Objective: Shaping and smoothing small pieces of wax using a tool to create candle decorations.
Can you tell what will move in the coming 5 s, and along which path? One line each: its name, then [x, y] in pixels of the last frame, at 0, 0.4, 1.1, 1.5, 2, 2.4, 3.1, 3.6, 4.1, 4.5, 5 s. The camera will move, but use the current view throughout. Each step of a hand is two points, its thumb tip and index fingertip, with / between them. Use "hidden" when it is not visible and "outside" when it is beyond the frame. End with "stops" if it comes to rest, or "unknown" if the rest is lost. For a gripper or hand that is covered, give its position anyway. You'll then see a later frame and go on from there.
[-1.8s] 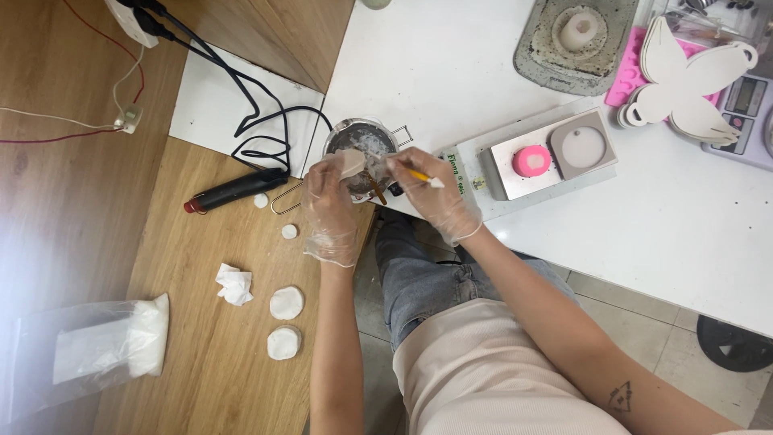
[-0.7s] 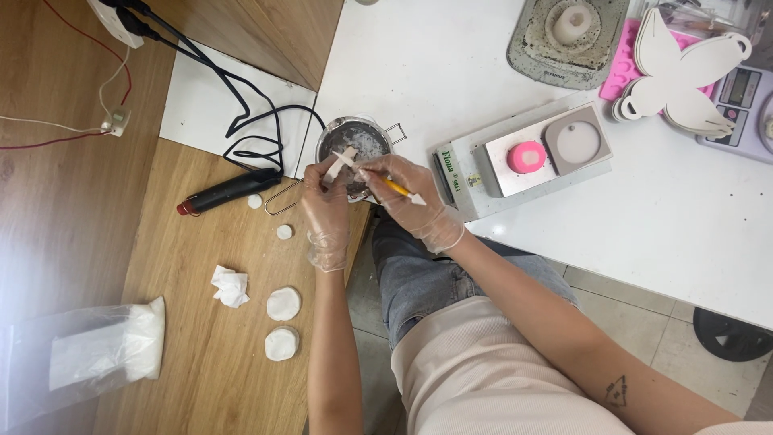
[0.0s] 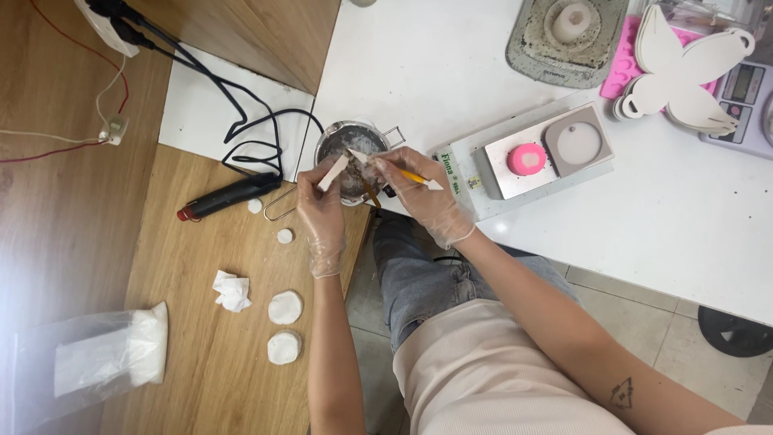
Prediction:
yellow sculpting tool with white tips: [403, 173] [410, 171] [408, 173] [421, 168] [403, 180] [401, 184] [401, 174] [392, 184] [395, 171] [408, 165] [398, 173]
smooth white wax disc: [333, 172] [338, 166] [330, 164] [347, 170] [340, 164] [337, 161] [340, 173] [345, 176] [351, 180] [349, 176] [345, 167]
left hand: [338, 176]/[333, 169] [340, 171]/[334, 166] [326, 164]/[331, 156] [333, 164]/[342, 147] [327, 168]/[311, 139] [327, 166]/[310, 139] [324, 166]/[325, 155] [326, 163]/[331, 161] [325, 162]/[333, 168] [338, 167]/[333, 155] [342, 170]/[331, 166]
right hand: [380, 168]/[373, 163] [385, 163]/[379, 162] [385, 163]/[377, 158] [389, 163]/[384, 157] [380, 180]/[376, 170] [377, 178]/[375, 168] [374, 175]/[373, 165] [368, 181]/[369, 171] [368, 174]/[367, 168] [382, 159]/[379, 157] [373, 167]/[369, 162]

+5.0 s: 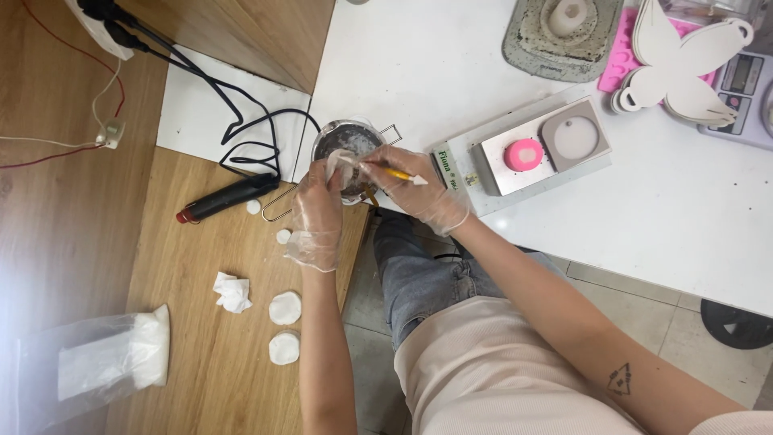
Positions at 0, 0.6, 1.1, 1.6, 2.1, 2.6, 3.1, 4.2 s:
yellow sculpting tool with white tips: [395, 173] [410, 164] [393, 195] [417, 214] [412, 275] [392, 280] [388, 276] [372, 221]
smooth white wax disc: [342, 167] [331, 168] [284, 253] [292, 289] [295, 294] [295, 294] [295, 294] [285, 360]
irregular flat white wax piece: hidden hidden [309, 258] [309, 258] [309, 258] [309, 258] [312, 267] [311, 358]
left hand: [339, 170]/[329, 167] [334, 174]/[331, 171] [293, 260]/[289, 245] [300, 283]/[269, 283] [352, 234]/[331, 217] [335, 241]/[297, 231] [346, 251]/[317, 244] [331, 304]/[308, 299]
right hand: [370, 167]/[366, 162] [385, 156]/[379, 157] [371, 195]/[365, 182] [393, 207]/[389, 201] [404, 275]/[396, 272] [386, 290]/[374, 284] [384, 290]/[373, 273] [388, 245]/[374, 229]

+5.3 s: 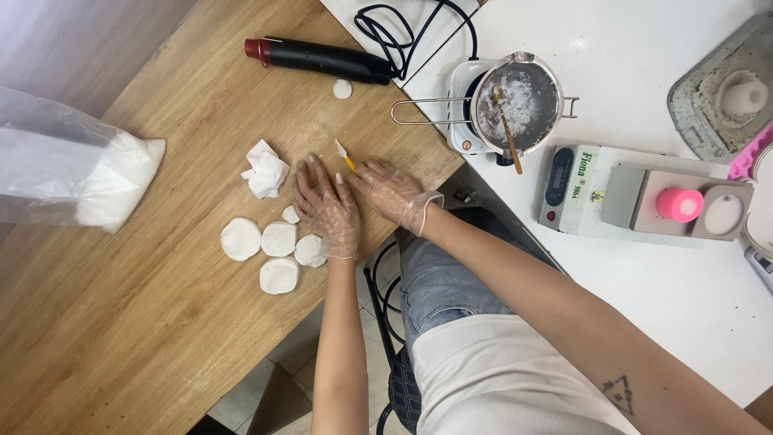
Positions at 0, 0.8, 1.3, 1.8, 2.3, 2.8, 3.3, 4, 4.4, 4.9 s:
yellow sculpting tool with white tips: [351, 164] [335, 170] [331, 170] [332, 171] [336, 175] [507, 187] [549, 127] [581, 118] [590, 138] [580, 123]
left hand: [342, 176]/[312, 157] [328, 176]/[311, 155] [324, 176]/[311, 154] [321, 172]/[306, 149] [323, 174]/[316, 149] [442, 158]/[467, 122] [475, 92]/[508, 96] [478, 73]/[503, 72] [460, 72]/[511, 73] [473, 79]/[493, 80]
right hand: [365, 193]/[349, 171] [350, 199]/[338, 181] [348, 198]/[337, 182] [347, 197]/[334, 182] [352, 203]/[337, 183] [495, 214]/[484, 176] [554, 165]/[546, 135] [573, 141]/[565, 104] [582, 141]/[573, 114] [565, 141]/[554, 115]

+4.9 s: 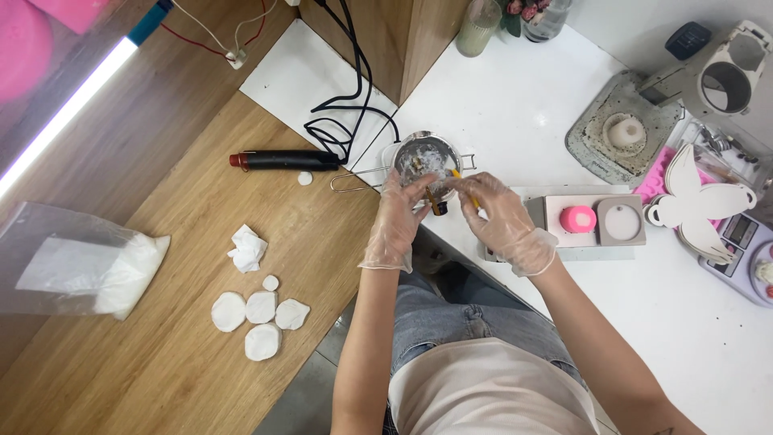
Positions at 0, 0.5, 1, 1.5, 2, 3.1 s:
yellow sculpting tool with white tips: [465, 187] [407, 247] [332, 231] [306, 227] [301, 228] [457, 200]
left hand: [389, 172]/[411, 167] [343, 223]/[335, 209] [306, 249]/[278, 238] [300, 235]/[282, 220] [293, 236]/[284, 221] [403, 185]/[429, 179]
right hand: [459, 202]/[444, 186] [405, 258]/[391, 240] [337, 251]/[334, 243] [317, 247]/[310, 236] [315, 248]/[309, 238] [460, 230]/[454, 218]

